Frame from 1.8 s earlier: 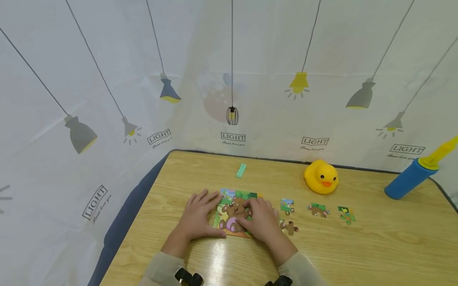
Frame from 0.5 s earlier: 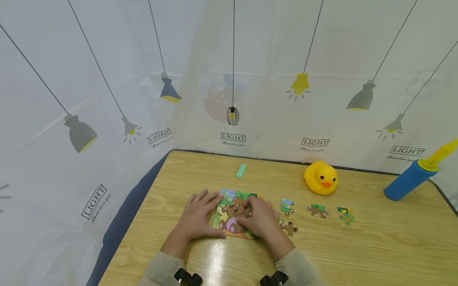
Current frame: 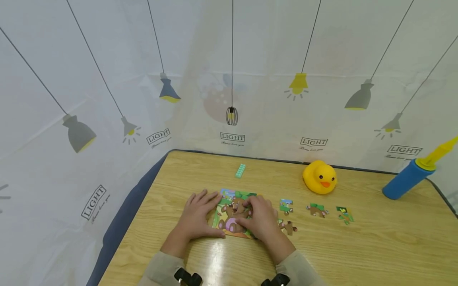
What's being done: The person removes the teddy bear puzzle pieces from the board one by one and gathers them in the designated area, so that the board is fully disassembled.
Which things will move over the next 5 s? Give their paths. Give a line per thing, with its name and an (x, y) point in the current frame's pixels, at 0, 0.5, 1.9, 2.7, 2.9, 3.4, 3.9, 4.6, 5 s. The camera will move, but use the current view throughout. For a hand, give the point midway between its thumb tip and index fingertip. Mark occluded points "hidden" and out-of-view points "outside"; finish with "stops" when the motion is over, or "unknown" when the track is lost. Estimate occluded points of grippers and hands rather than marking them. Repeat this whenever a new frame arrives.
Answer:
brown bear face and chest puzzle piece: (238, 211) (239, 211) (238, 214) (239, 215) (245, 216) (271, 219) (304, 228) (318, 235) (317, 234)
right hand: (239, 209) (238, 205) (239, 208) (242, 208) (248, 210) (270, 217) (302, 226) (316, 232) (315, 230)

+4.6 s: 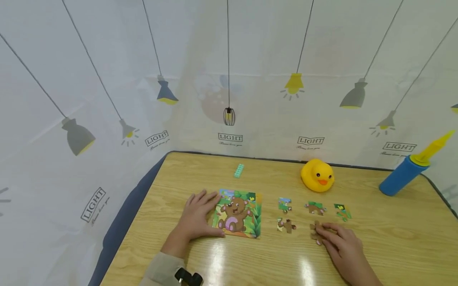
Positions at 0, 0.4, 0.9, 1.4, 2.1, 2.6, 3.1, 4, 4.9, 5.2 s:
right hand: (315, 230) (313, 228) (314, 220) (285, 221) (258, 216) (249, 210) stops

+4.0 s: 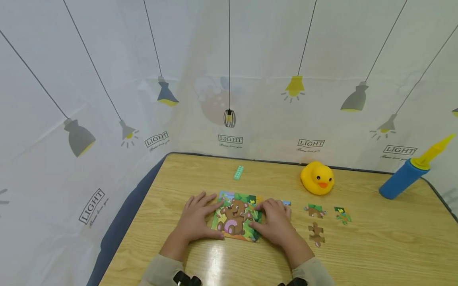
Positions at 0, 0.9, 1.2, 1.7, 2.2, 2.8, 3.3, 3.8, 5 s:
bear paw and green leaves puzzle piece: (252, 215) (252, 215) (251, 215) (265, 218) (304, 227) (345, 240) stops
right hand: (251, 213) (250, 212) (250, 212) (266, 215) (305, 221) (343, 235) (345, 234) (344, 236) (288, 230)

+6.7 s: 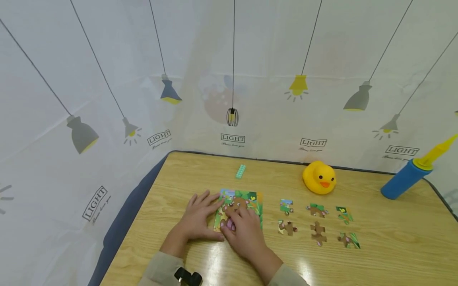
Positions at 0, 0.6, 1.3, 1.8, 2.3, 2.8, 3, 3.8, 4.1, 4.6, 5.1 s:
yellow-green corner puzzle piece with bear foot: (221, 224) (223, 224) (224, 222) (225, 221) (227, 221) (229, 223) (231, 228) (275, 243) (285, 247) (288, 252) (287, 254)
right hand: (224, 213) (223, 215) (223, 215) (223, 215) (223, 213) (225, 216) (231, 223) (271, 240) (282, 244) (286, 249) (284, 253)

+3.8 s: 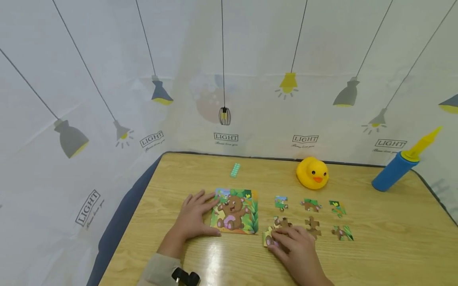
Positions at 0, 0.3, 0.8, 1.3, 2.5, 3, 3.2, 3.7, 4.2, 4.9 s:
yellow-green corner puzzle piece with bear foot: (270, 239) (280, 243) (284, 247) (283, 249) hidden (283, 246) stops
right hand: (267, 237) (277, 240) (282, 245) (280, 248) (256, 225) (236, 217) stops

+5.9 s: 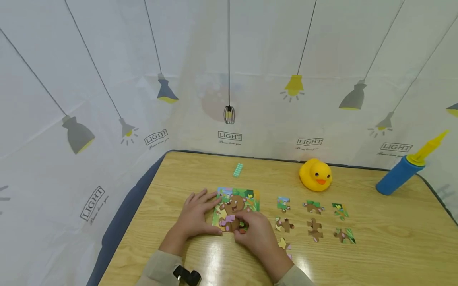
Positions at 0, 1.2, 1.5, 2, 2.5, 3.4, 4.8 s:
pink belly and brown foot puzzle piece: (232, 224) (257, 234) (281, 239) (309, 249) (321, 256) (319, 257) hidden
right hand: (235, 219) (259, 228) (282, 232) (309, 244) (321, 251) (317, 250) (279, 229)

